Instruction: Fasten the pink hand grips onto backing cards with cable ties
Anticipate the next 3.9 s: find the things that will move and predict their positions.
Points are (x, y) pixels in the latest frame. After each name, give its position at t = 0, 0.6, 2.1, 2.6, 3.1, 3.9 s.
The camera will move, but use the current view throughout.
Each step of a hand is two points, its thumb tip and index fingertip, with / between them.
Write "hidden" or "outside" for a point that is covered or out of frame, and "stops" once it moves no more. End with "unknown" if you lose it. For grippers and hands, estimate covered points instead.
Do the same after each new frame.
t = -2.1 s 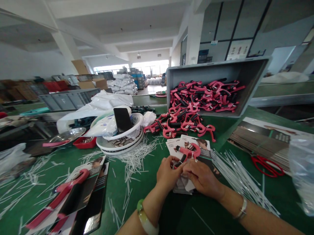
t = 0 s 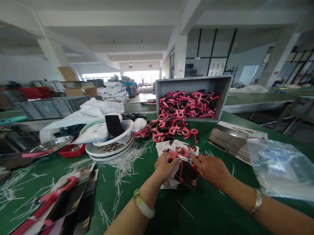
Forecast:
pink and black hand grip: (180, 155) (180, 157) (174, 159) (124, 169) (62, 182) (62, 182)
printed backing card: (184, 166) (183, 166) (177, 168) (127, 176) (68, 185) (68, 185)
red-handled scissors: (192, 163) (190, 163) (186, 160) (222, 152) stops
left hand: (178, 159)/(176, 164) (178, 157)/(177, 163) (169, 166)/(167, 163) unknown
right hand: (199, 164)/(192, 157) (195, 166)/(192, 164) (194, 166)/(194, 165) (224, 154)/(226, 156) (198, 155)/(203, 156) (204, 143)/(206, 147)

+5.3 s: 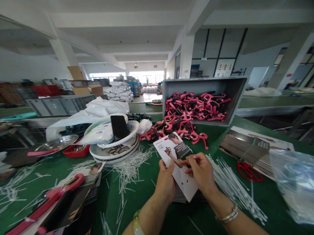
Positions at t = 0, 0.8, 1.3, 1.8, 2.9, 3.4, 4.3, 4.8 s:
printed backing card: (179, 163) (182, 164) (190, 171) (185, 172) (158, 170) (181, 168) stops
white cable tie: (183, 157) (183, 153) hidden hidden (165, 162) (170, 159) (178, 154) hidden
left hand: (174, 158)/(169, 155) (174, 157)/(169, 152) (173, 159)/(172, 152) (171, 163)/(171, 158) (163, 163)/(164, 161) (168, 159)/(168, 155) (175, 160)/(171, 155) (173, 158)/(170, 156)
right hand: (188, 154)/(192, 159) (199, 156)/(199, 158) unknown

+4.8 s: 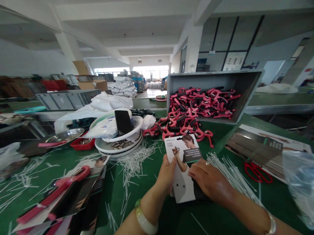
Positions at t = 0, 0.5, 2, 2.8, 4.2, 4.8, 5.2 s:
printed backing card: (185, 166) (186, 169) (185, 161) (182, 159) (178, 148) stops
white cable tie: hidden (215, 165) (201, 159) (197, 161) (174, 155) (183, 157) (182, 157)
left hand: (177, 155)/(174, 153) (176, 162)/(170, 153) (180, 161)/(174, 156) (179, 158)/(171, 155) (176, 158)/(177, 155) (184, 155)/(183, 160) (182, 154)/(181, 158)
right hand: (193, 174)/(189, 174) (217, 167)/(219, 169) (207, 150)/(208, 155) (208, 149)/(211, 155) (191, 163)/(187, 156) (190, 159)/(187, 154) (188, 161)/(185, 155)

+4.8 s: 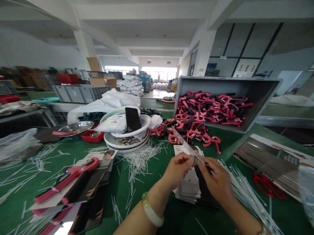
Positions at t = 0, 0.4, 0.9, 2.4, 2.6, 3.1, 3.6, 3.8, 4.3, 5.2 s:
printed backing card: (190, 149) (189, 149) (185, 155) (185, 161) stops
pink and black hand grip: hidden hidden hidden hidden (208, 137) (197, 131) (196, 127) (191, 129) (180, 143) (182, 147)
white cable tie: hidden hidden hidden hidden hidden (171, 158) (169, 160) (170, 159) (168, 157) (183, 151)
white cable tie: (193, 160) (192, 160) (183, 158) (188, 167) (187, 170) (188, 169) (190, 169) (191, 168) hidden hidden
left hand: (195, 158)/(192, 163) (193, 157)/(190, 161) (190, 162)/(186, 158) unknown
right hand: (200, 163)/(197, 158) (197, 165)/(194, 158) (197, 169)/(188, 162) (190, 184)/(198, 161) (199, 178)/(201, 160) (204, 133)/(200, 127) (203, 130)/(201, 128) (197, 132)/(195, 131) (180, 158)/(182, 151) (186, 154)/(185, 156)

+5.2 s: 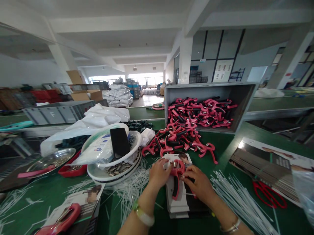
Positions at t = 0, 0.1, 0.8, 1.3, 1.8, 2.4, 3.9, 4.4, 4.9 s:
white cable tie: hidden hidden hidden hidden hidden hidden hidden (185, 199) (176, 180)
left hand: (170, 167)/(169, 162) (176, 162)/(173, 159) (180, 166)/(183, 167) (177, 171)/(183, 171) (177, 171)/(182, 171) (181, 169)/(183, 170) (183, 172)/(181, 170) (165, 184)/(163, 184) (171, 182)/(174, 183)
right hand: (182, 178)/(182, 180) (182, 178)/(182, 180) (184, 173)/(183, 177) (181, 172)/(181, 176) (182, 172)/(182, 177) (184, 172)/(181, 170) (187, 182)/(184, 185) (193, 202)/(191, 205) (179, 180)/(177, 178)

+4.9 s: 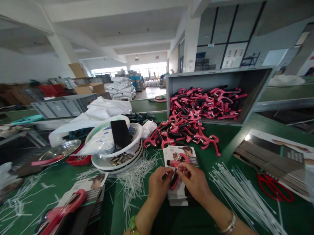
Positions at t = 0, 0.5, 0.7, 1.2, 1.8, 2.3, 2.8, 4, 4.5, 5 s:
red-handled scissors: (271, 185) (271, 185) (271, 185) (271, 185) (271, 185) (271, 185) (271, 185) (271, 185) (264, 181) (226, 181)
pink and black hand grip: (179, 166) (178, 165) (178, 164) (178, 164) (178, 164) (177, 165) (178, 163) (183, 163) stops
white cable tie: (176, 170) (175, 170) (175, 170) (176, 170) (175, 171) (174, 172) (176, 169) (179, 176) hidden hidden
left hand: (171, 172)/(173, 172) (171, 172)/(174, 173) (172, 173)/(174, 174) (171, 173)/(175, 173) (173, 176)/(176, 174) (174, 176)/(176, 175) (173, 177)/(175, 169) (175, 173)/(172, 173) (174, 174)/(172, 173) (185, 172)/(185, 172)
right hand: (178, 170)/(177, 168) (178, 172)/(176, 167) (177, 172)/(173, 163) (177, 172)/(174, 163) (176, 179)/(170, 169) (177, 174)/(175, 175) (181, 166)/(178, 169) (181, 189)/(175, 186) (271, 183)/(264, 178) (223, 184)/(216, 171)

